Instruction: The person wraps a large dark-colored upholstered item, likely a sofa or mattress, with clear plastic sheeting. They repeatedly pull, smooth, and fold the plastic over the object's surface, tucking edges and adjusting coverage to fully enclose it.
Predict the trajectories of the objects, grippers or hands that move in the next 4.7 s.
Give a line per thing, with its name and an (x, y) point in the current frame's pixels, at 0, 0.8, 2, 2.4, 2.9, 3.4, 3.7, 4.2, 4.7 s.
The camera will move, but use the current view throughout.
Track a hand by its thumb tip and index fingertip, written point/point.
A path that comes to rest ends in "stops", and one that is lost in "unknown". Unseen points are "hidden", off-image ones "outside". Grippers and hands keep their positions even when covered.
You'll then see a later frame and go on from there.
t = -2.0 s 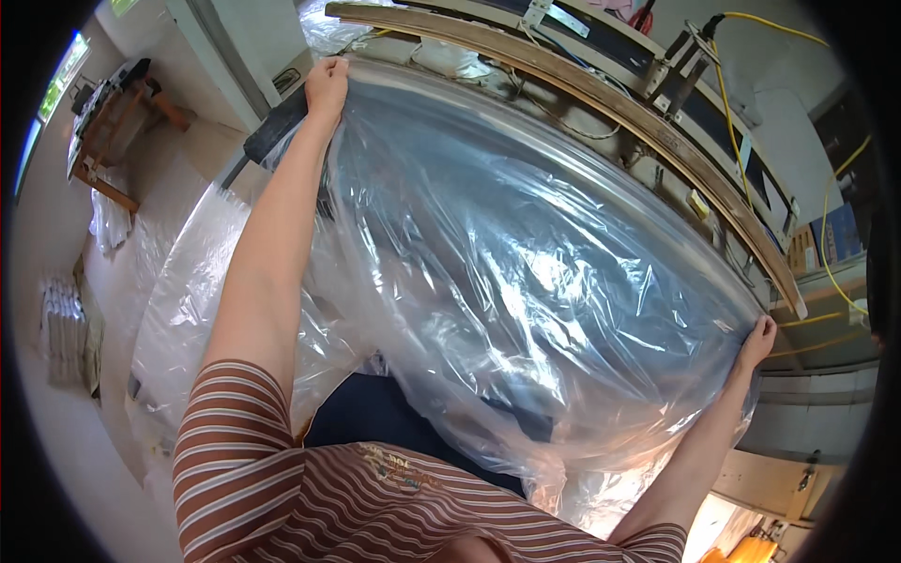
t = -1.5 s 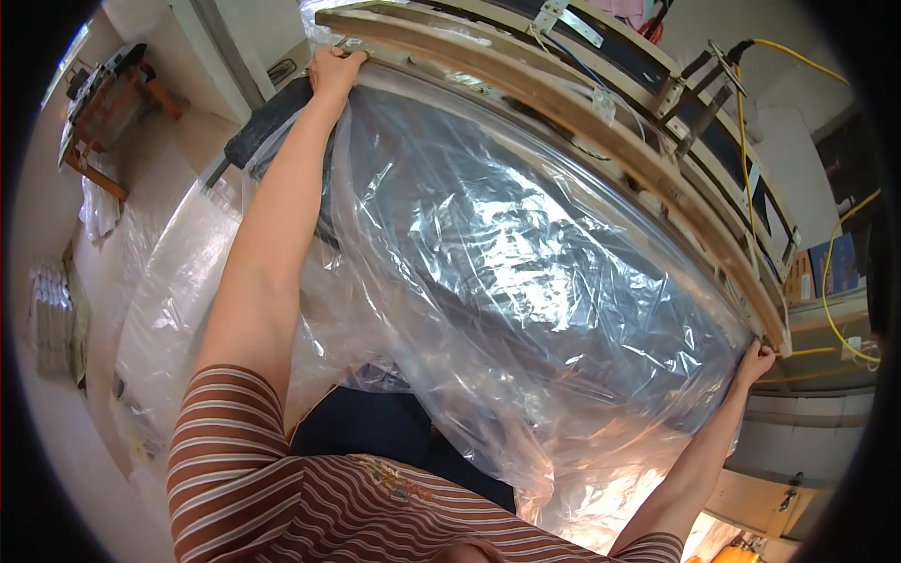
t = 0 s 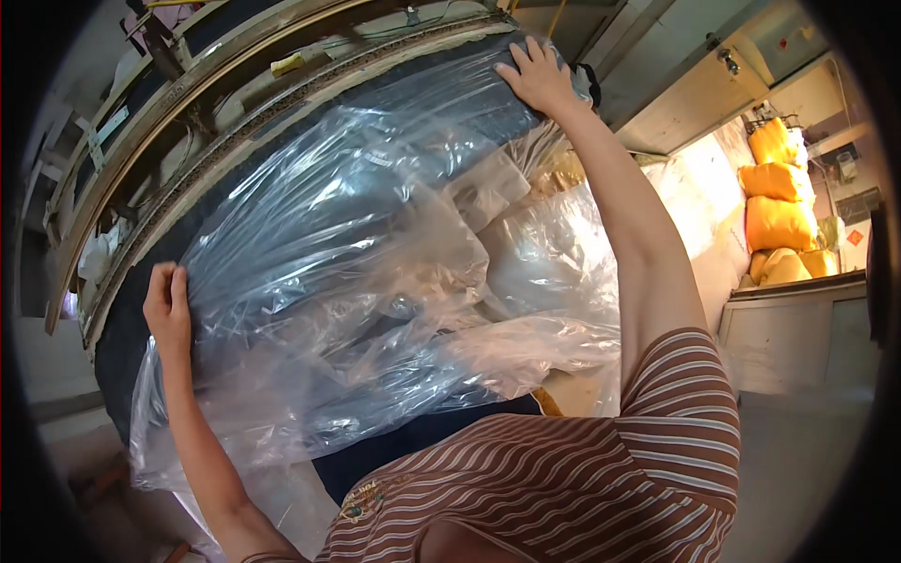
clear plastic sheet: (366, 260) (318, 316) (314, 271) (325, 274) (321, 298) (294, 282) (294, 274) (291, 272) (291, 289)
left hand: (181, 273)/(179, 277) (124, 336)/(124, 335) (118, 345)/(120, 343) (107, 405)/(106, 398) (137, 450)/(134, 440) (97, 306)/(99, 307) (99, 290)/(100, 300) (95, 306)/(100, 312) (180, 198)/(177, 190)
right hand: (503, 67)/(517, 43) (363, 289)/(363, 273) (403, 112)/(405, 81) (415, 96)/(412, 74) (412, 50)/(411, 49) (418, 31)/(424, 31) (419, 30)/(437, 27) (434, 23)/(447, 29) (441, 76)/(438, 48)

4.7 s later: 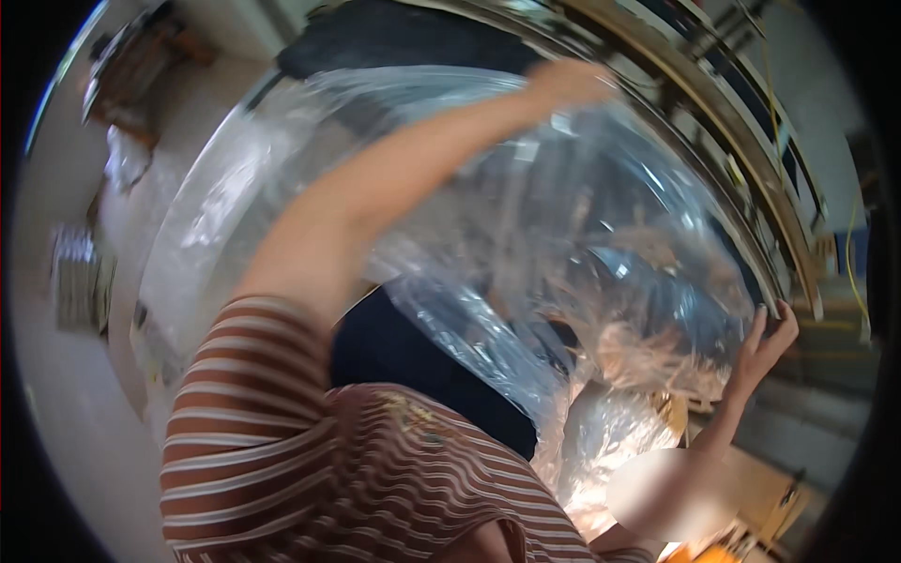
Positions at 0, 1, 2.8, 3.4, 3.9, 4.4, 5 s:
clear plastic sheet: (563, 239) (483, 199) (538, 316) (545, 340) (646, 315) (560, 270) (519, 237)
left hand: (607, 95)/(602, 83) (270, 221)/(272, 224) unknown
right hand: (761, 312)/(777, 302) (451, 281)/(435, 250) (601, 383)/(613, 382) outside (792, 361)/(801, 354) (775, 345)/(766, 342) (356, 318)/(345, 258)

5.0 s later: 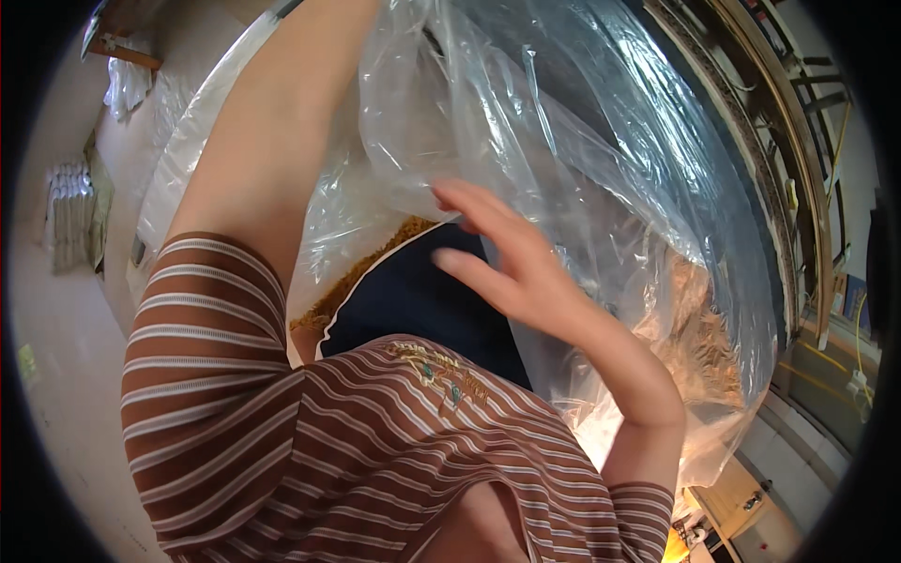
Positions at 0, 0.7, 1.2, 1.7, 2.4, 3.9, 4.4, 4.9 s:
clear plastic sheet: (591, 197) (645, 256) (685, 341) (656, 275) (643, 288) (641, 160) (661, 184) (689, 294)
right hand: (450, 267)/(446, 189) (768, 490)/(771, 473) (743, 535)/(743, 535) (749, 378)/(754, 379) (753, 369)/(750, 371) (795, 346)/(792, 354) (800, 344)/(794, 334) (769, 365)/(764, 368)

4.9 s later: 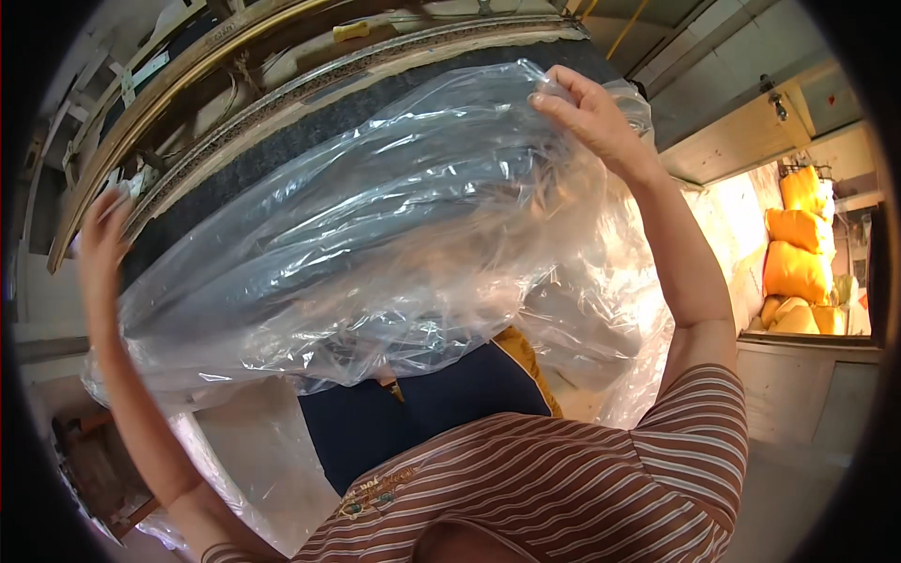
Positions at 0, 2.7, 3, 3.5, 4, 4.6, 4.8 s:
clear plastic sheet: (387, 246) (434, 213) (328, 262) (342, 267) (310, 362) (343, 344) (371, 230)
left hand: (120, 207)/(114, 189) (88, 371)/(85, 367) (95, 314)/(95, 319) (82, 324)/(84, 324) (84, 315)/(86, 313) (83, 310)/(84, 302) (84, 310)/(86, 302)
right hand: (537, 100)/(545, 105) (573, 54)/(580, 48) (599, 54)/(613, 59) (446, 342)/(448, 326) (628, 251)/(623, 236) unknown

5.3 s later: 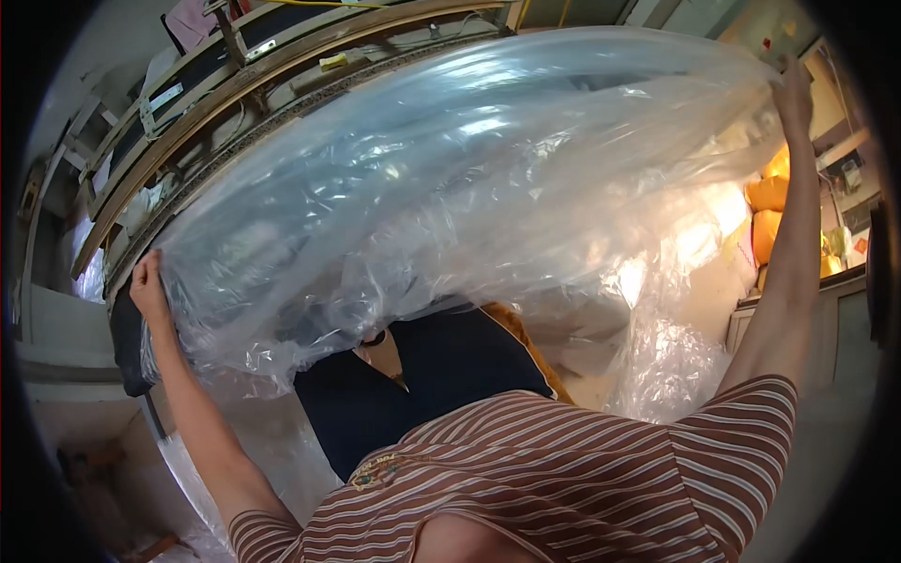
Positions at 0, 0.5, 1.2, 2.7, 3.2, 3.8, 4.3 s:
clear plastic sheet: (443, 197) (389, 228) (377, 212) (338, 231) (348, 215) (349, 210) (352, 206)
left hand: (149, 263)/(150, 258) (115, 359)/(115, 361) (117, 357)/(115, 356) (95, 336)/(95, 337) (108, 283)/(111, 285) (97, 298)/(99, 303) (88, 267)/(82, 256)
right hand: (774, 67)/(781, 55) (503, 107)/(505, 84) (500, 62)/(492, 66) (460, 35)/(462, 36) (459, 44)/(471, 42) (465, 33)/(476, 39) (445, 84)/(459, 94)

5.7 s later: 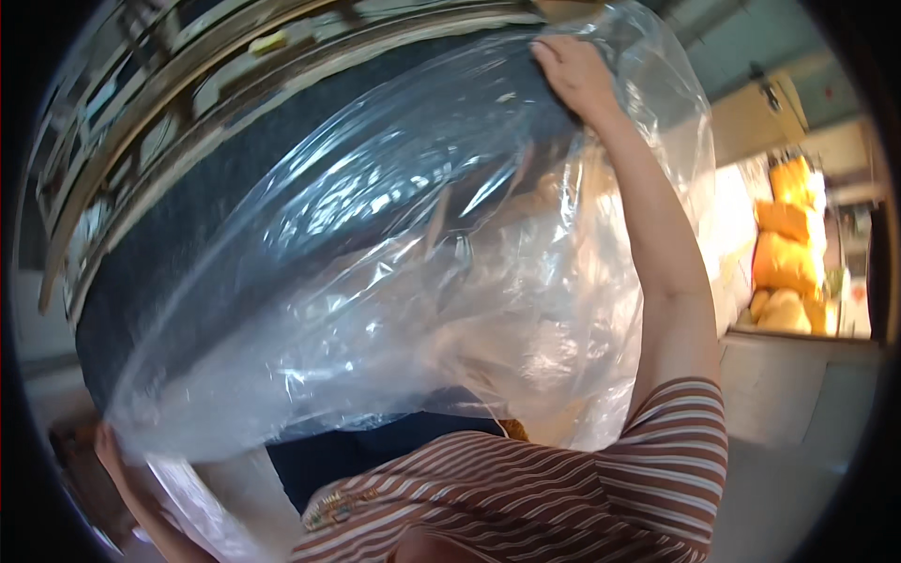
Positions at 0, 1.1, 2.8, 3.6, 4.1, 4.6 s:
clear plastic sheet: (408, 253) (235, 329) (308, 313) (330, 322) (314, 307) (281, 300)
left hand: (107, 419)/(106, 414) (87, 306)/(92, 302) (78, 437)/(76, 430) (136, 474)/(135, 467) (117, 465)/(116, 455) (72, 338)/(73, 334)
right hand: (544, 54)/(547, 46) (109, 323)/(117, 307) (421, 141)/(424, 94) (446, 62)/(454, 58) (438, 21)/(436, 19) (489, 11)/(495, 10)

